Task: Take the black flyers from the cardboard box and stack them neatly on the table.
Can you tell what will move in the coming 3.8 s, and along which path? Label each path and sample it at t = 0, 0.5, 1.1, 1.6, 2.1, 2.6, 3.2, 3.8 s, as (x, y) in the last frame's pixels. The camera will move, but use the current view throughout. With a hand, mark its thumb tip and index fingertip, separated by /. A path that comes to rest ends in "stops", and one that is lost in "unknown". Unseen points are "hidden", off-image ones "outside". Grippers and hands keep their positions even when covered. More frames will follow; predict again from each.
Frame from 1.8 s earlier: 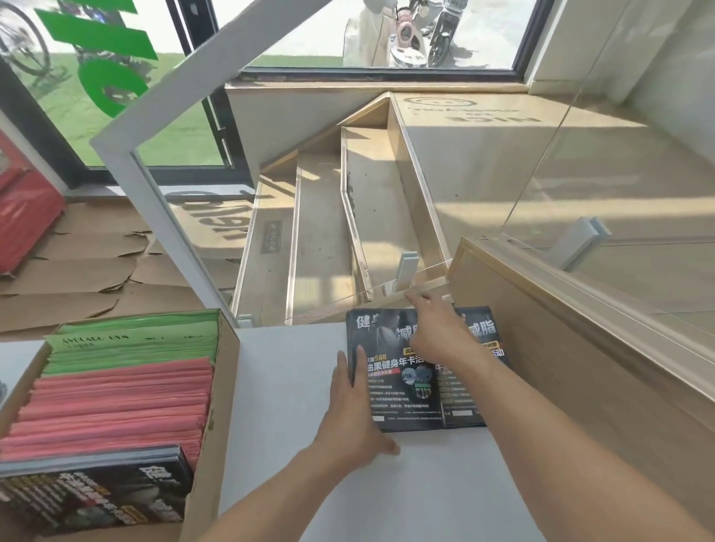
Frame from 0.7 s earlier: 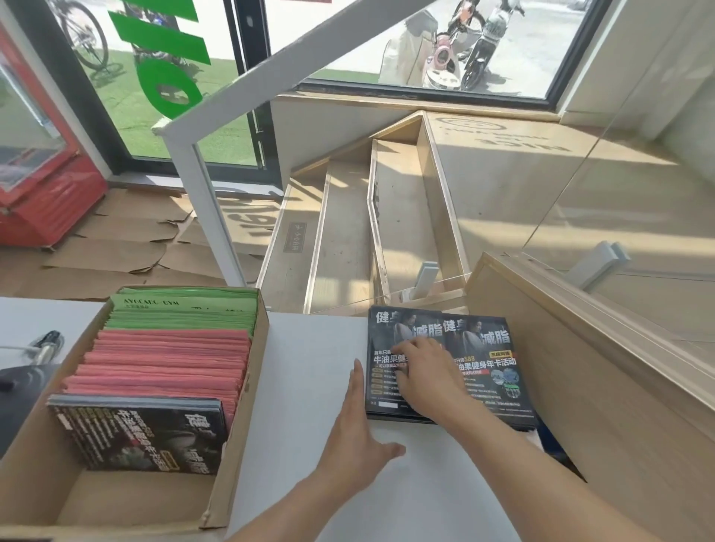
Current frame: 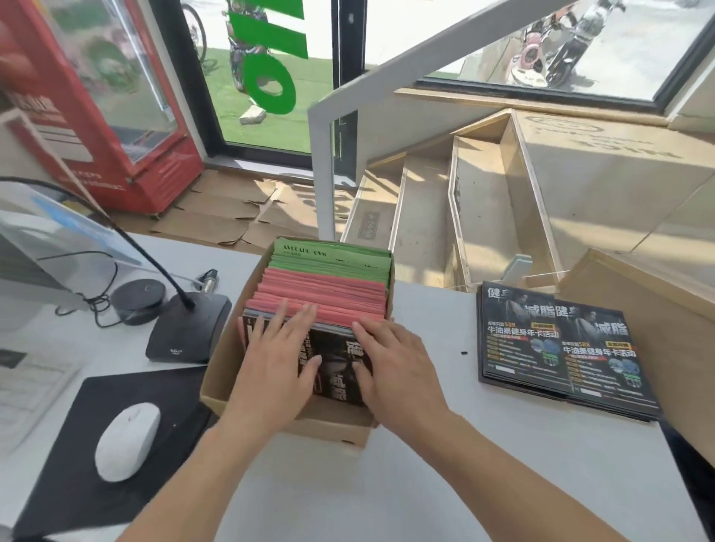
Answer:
bunch of black flyers: (313, 360) (315, 364) (311, 364) (434, 369) (562, 434) (573, 426) (567, 345) (561, 343)
left hand: (318, 355)/(314, 303) (324, 366)/(310, 317) (305, 359)/(297, 361) (406, 330)/(409, 313) (534, 422)/(542, 410) (533, 402)/(539, 388) (534, 349)/(513, 329) (531, 346)/(512, 322)
right hand: (357, 365)/(358, 322) (353, 389)/(357, 342) (346, 355)/(346, 344) (475, 382)/(474, 355) (601, 450)/(604, 446) (619, 438)/(617, 429) (643, 355)/(642, 351) (611, 359)/(635, 344)

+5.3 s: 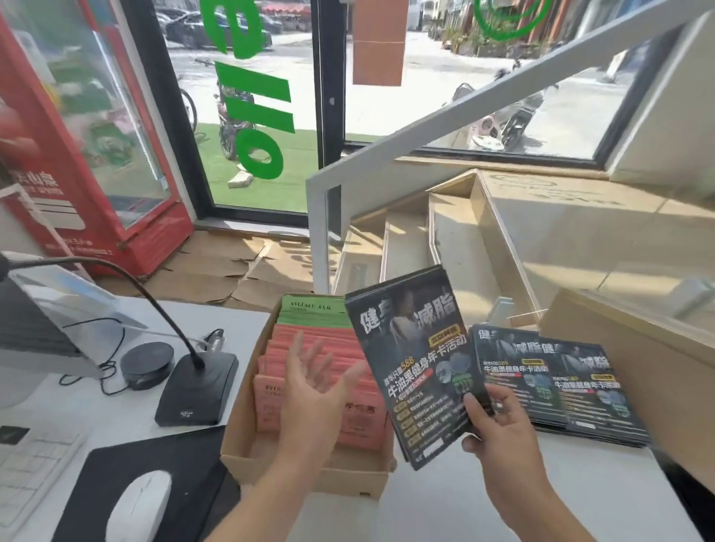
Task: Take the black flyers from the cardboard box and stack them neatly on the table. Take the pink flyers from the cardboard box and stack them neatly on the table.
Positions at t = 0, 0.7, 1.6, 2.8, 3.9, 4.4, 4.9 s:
bunch of black flyers: (418, 364) (574, 445) (578, 420) (546, 383) (541, 380) (543, 378) (554, 380)
left hand: (366, 360)/(311, 324) (550, 436)/(544, 411) (570, 384)/(558, 363) (591, 445)/(566, 362) (519, 377)/(497, 357) (523, 375)/(504, 354) (465, 450)/(448, 410)
right hand: (465, 402)/(473, 394) (606, 451)/(609, 423) (615, 429)/(622, 415) (566, 353)/(563, 337) (548, 357)/(525, 317) (528, 356)/(509, 330) (431, 373)/(416, 347)

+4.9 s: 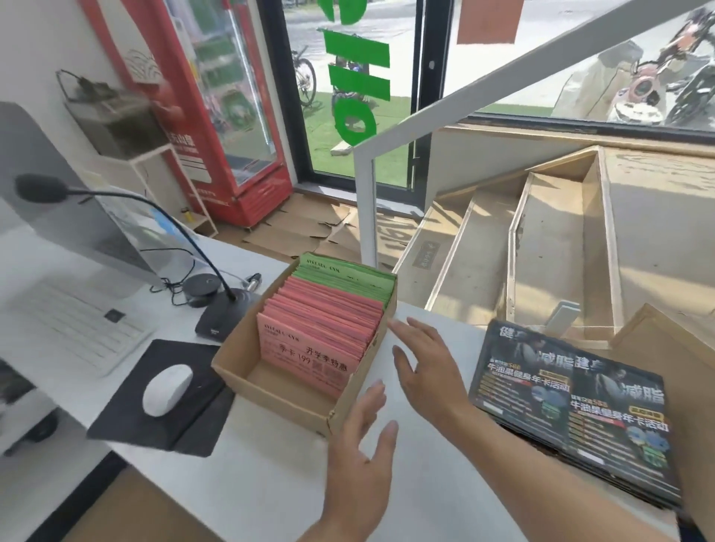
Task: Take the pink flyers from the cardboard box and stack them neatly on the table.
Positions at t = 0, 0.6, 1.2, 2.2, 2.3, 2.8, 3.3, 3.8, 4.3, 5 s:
bunch of pink flyers: (306, 356) (306, 356) (300, 370) (283, 350) (280, 342) (442, 465) (452, 496) (554, 524) (570, 520) (581, 516)
left hand: (392, 423)/(385, 382) (278, 350)/(285, 309) (280, 349)/(288, 319) (263, 348)/(265, 337) (253, 344)/(250, 332) (398, 448)/(393, 447) (397, 483)/(398, 466) (494, 486)/(493, 467) (487, 525)/(500, 460) (497, 505)/(510, 479)
right hand: (397, 348)/(387, 320) (321, 369)/(326, 332) (323, 373)/(325, 335) (311, 350)/(315, 344) (337, 351)/(326, 333) (502, 490)/(490, 471) (506, 530)/(510, 507) outside/(647, 523) outside (531, 493)/(535, 463)

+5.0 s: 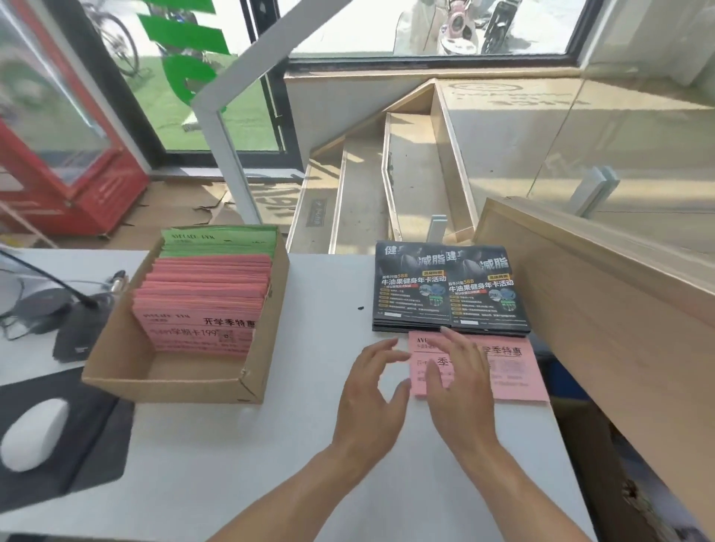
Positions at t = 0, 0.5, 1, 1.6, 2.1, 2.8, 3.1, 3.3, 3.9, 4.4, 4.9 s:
bunch of pink flyers: (199, 332) (199, 332) (185, 329) (187, 337) (187, 336) (277, 346) (420, 402) (437, 420) (466, 363) stops
left hand: (406, 383)/(410, 357) (171, 329)/(163, 285) (167, 327)/(162, 290) (168, 327)/(161, 287) (161, 324)/(156, 285) (222, 364)/(220, 359) (383, 410)/(373, 402) (381, 427)/(382, 422) (427, 364)/(417, 342) (423, 388)/(416, 326) (346, 367)/(345, 327)
right hand: (430, 363)/(427, 339) (214, 329)/(218, 290) (225, 340)/(215, 325) (224, 342)/(211, 313) (215, 339)/(205, 323) (336, 344)/(315, 326) (465, 415)/(454, 392) (482, 434)/(479, 409) (518, 373)/(529, 351) (506, 392)/(513, 350) (432, 372)/(426, 342)

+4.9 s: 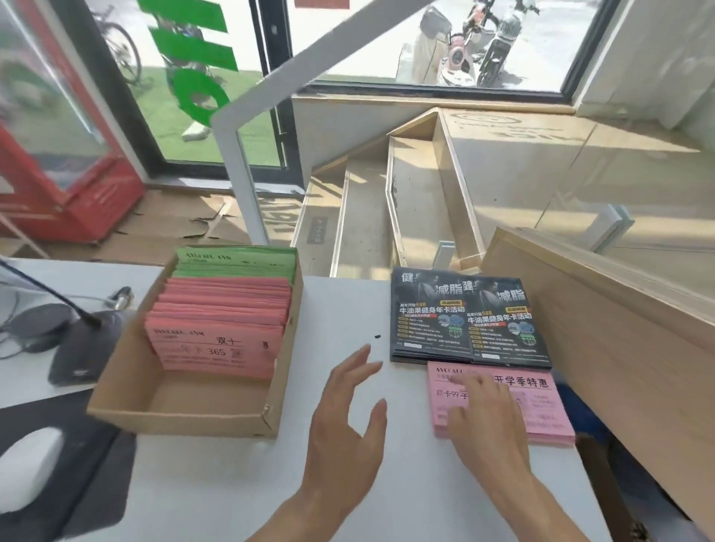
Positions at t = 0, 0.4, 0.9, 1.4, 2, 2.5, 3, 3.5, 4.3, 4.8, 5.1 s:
bunch of pink flyers: (214, 349) (214, 349) (212, 350) (213, 364) (298, 369) (468, 458) (472, 461) (492, 407) (484, 394) (489, 395) (494, 396)
left hand: (377, 404)/(380, 364) (189, 351)/(177, 301) (185, 353)/(173, 303) (169, 351)/(171, 326) (229, 384)/(232, 368) (421, 453)/(416, 443) (412, 454)/(421, 430) (440, 395)/(429, 345) (460, 425)/(445, 355) (457, 412)/(436, 347) (375, 370)/(383, 332)
right hand: (457, 409)/(450, 376) (235, 358)/(228, 319) (236, 369)/(227, 347) (239, 363)/(228, 351) (329, 367)/(325, 353) (506, 473)/(516, 463) (528, 481)/(534, 467) (556, 418)/(574, 378) (522, 424)/(517, 385) (474, 431)/(491, 384) (445, 395)/(462, 372)

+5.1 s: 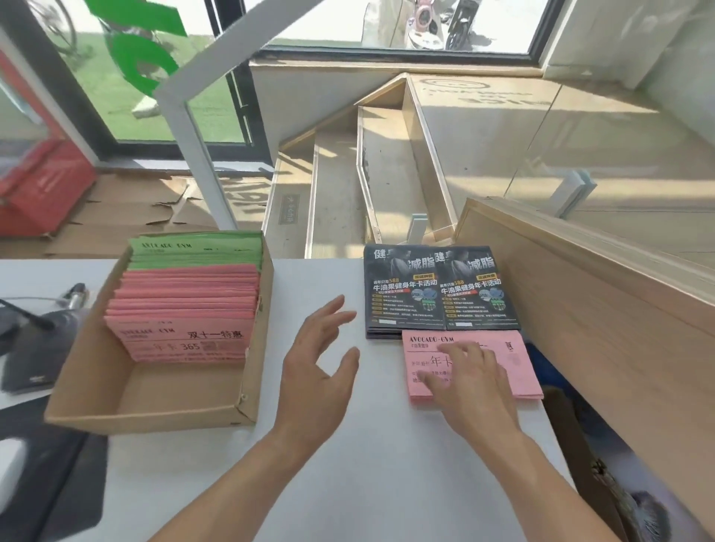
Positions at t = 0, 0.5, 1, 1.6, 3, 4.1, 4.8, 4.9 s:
bunch of pink flyers: (182, 341) (182, 341) (183, 346) (178, 344) (443, 459) (477, 442) (485, 442) (485, 443)
left hand: (349, 352)/(354, 313) (144, 353)/(137, 299) (137, 347)/(119, 296) (123, 351)/(133, 320) (390, 466)/(393, 440) (446, 474)/(433, 405) (448, 478)/(395, 386) (436, 466)/(389, 384)
right hand: (420, 368)/(437, 344) (201, 348)/(209, 298) (216, 359)/(210, 335) (209, 348)/(190, 334) (500, 471)/(502, 428) (518, 442)/(525, 411) (467, 449)/(475, 424) (456, 446)/(462, 422)

